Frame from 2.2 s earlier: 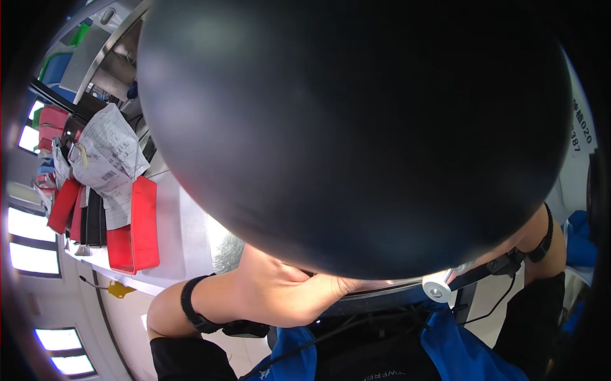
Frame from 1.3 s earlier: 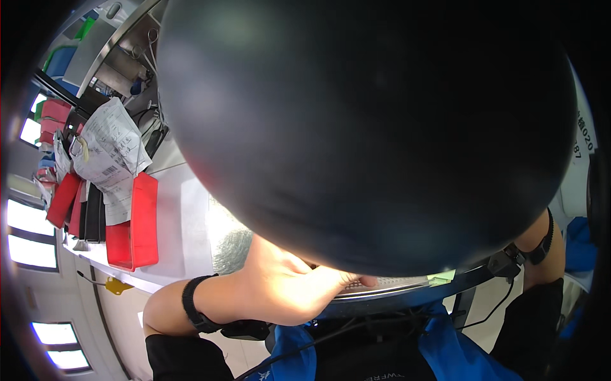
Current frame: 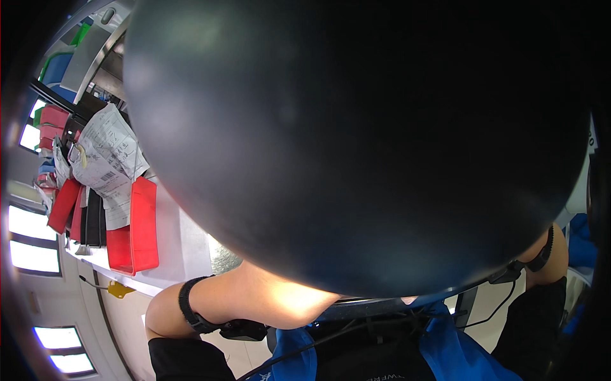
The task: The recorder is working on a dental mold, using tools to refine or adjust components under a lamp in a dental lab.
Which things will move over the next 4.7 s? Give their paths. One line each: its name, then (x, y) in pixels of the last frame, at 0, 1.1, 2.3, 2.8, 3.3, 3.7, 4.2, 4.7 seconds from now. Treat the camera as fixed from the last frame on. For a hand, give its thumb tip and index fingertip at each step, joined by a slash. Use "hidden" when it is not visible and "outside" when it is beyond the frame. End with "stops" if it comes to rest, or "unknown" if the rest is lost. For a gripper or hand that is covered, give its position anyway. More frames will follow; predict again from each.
left hand: (341, 280)/(352, 278) (350, 283)/(362, 280) (380, 292)/(391, 272) (378, 294)/(388, 274) (376, 296)/(388, 275) (376, 293)/(389, 275) (371, 296)/(390, 277) (374, 298)/(393, 276)
right hand: (404, 286)/(451, 222) (397, 266)/(445, 215) unknown

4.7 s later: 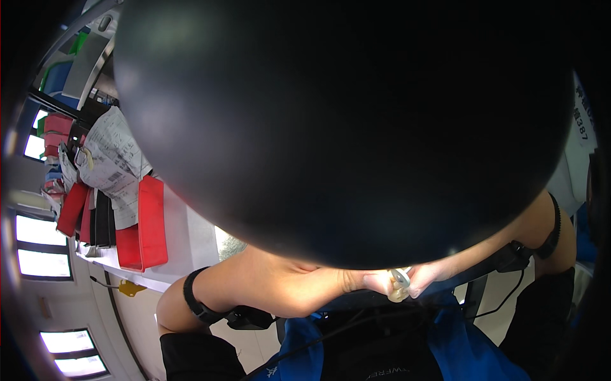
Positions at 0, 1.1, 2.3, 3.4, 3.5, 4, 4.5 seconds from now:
ivory dental bridge: (397, 291) (405, 276) (401, 278) hidden hidden hidden hidden
rotary handpiece with polishing wheel: (403, 274) (421, 269) (415, 269) (420, 266) (419, 265) (415, 260) hidden
left hand: (377, 288)/(398, 266) (379, 274)/(390, 260) (381, 276)/(397, 261) (385, 272)/(391, 249) (386, 274)/(389, 249) (376, 274)/(383, 247) (377, 271)/(388, 237)
right hand: (410, 277)/(468, 215) (415, 266)/(465, 210) (419, 250)/(477, 193) (426, 251)/(473, 192) (424, 250)/(471, 194) (412, 249)/(456, 193) (414, 228)/(469, 186)

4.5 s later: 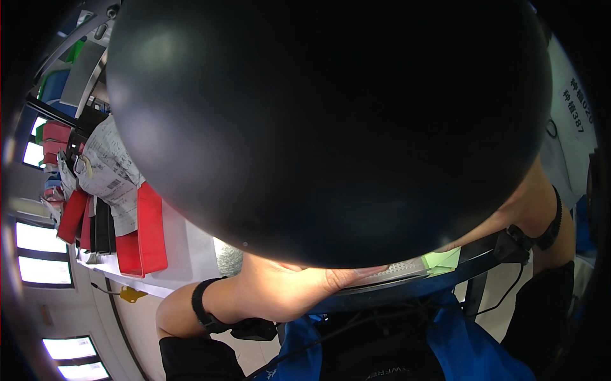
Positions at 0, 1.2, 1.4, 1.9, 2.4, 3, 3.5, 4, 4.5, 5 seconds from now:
left hand: (367, 267)/(376, 234) (371, 279)/(383, 244) (365, 275)/(378, 240) (369, 265)/(360, 239) (383, 277)/(369, 249) (391, 283)/(377, 251) (385, 275)/(368, 245) (377, 262)/(359, 234) (354, 259)/(361, 228) (378, 276)/(384, 254)
right hand: (402, 223)/(454, 177) (392, 233)/(444, 177) (405, 234)/(447, 175) (395, 243)/(426, 188) (406, 241)/(443, 182) (408, 239)/(447, 184) (407, 224)/(439, 175) (407, 228)/(434, 185) (409, 211)/(423, 175) (412, 217)/(437, 180)

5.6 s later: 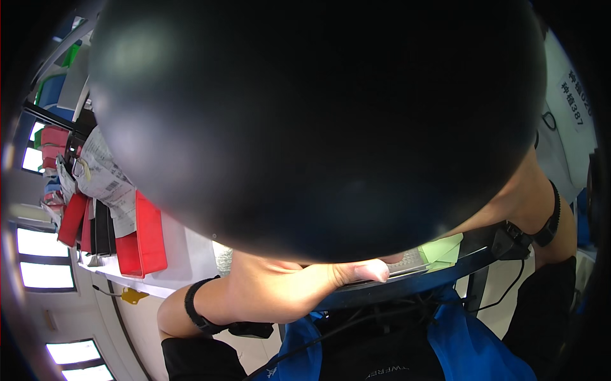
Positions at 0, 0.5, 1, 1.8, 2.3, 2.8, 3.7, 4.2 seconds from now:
rotary handpiece with polishing wheel: hidden hidden hidden (399, 255) (396, 264) (393, 264) (403, 227) hidden
left hand: (379, 274)/(385, 258) (377, 273)/(383, 255) (375, 280)/(387, 263) (359, 251)/(376, 243) (373, 280)/(380, 256) (371, 273)/(376, 252) (273, 212)/(274, 191) (282, 202)/(285, 183)
right hand: (403, 210)/(436, 174) (403, 216)/(437, 174) (407, 220)/(425, 177) (418, 244)/(427, 188) (417, 247)/(419, 186) (402, 245)/(424, 176) (423, 242)/(426, 194) (406, 192)/(403, 175)

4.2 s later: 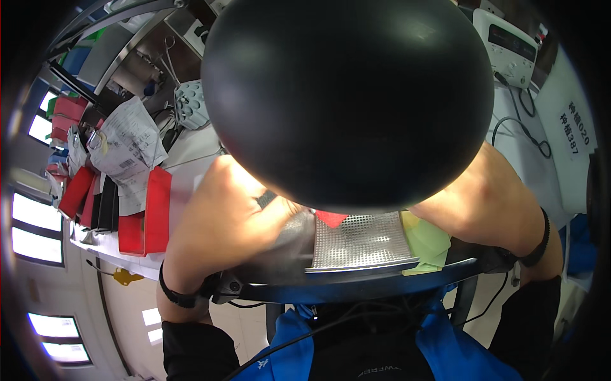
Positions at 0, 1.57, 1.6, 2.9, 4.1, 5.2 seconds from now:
left hand: (303, 194)/(307, 179) (330, 222)/(343, 209) (331, 221)/(343, 210) (327, 217)/(328, 204) (328, 226)/(324, 204) (305, 222)/(337, 208)
right hand: (407, 198)/(407, 183) (375, 201)/(360, 191) (376, 204)/(361, 194) (385, 218)/(375, 204) (384, 220)/(375, 205) (387, 224)/(379, 207)

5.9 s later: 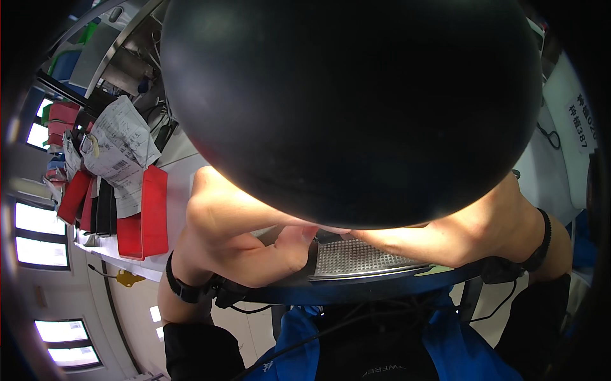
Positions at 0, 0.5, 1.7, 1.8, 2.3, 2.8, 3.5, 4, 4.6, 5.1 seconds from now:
left hand: (293, 220)/(328, 206) (363, 230)/(338, 206) (224, 115)/(212, 116) (217, 123)/(205, 128) (216, 140)/(205, 143) (244, 155)/(236, 148) (256, 163)/(242, 156) (256, 162)/(244, 155) (309, 180)/(290, 151) (367, 212)/(359, 195)
right hand: (393, 222)/(383, 207) (409, 193)/(408, 185) (404, 203)/(396, 185) (403, 202)/(396, 183) (403, 206)/(397, 185) (412, 189)/(415, 181) (408, 195)/(408, 181) (411, 193)/(417, 183) (408, 198)/(417, 182) (395, 223)/(435, 180)

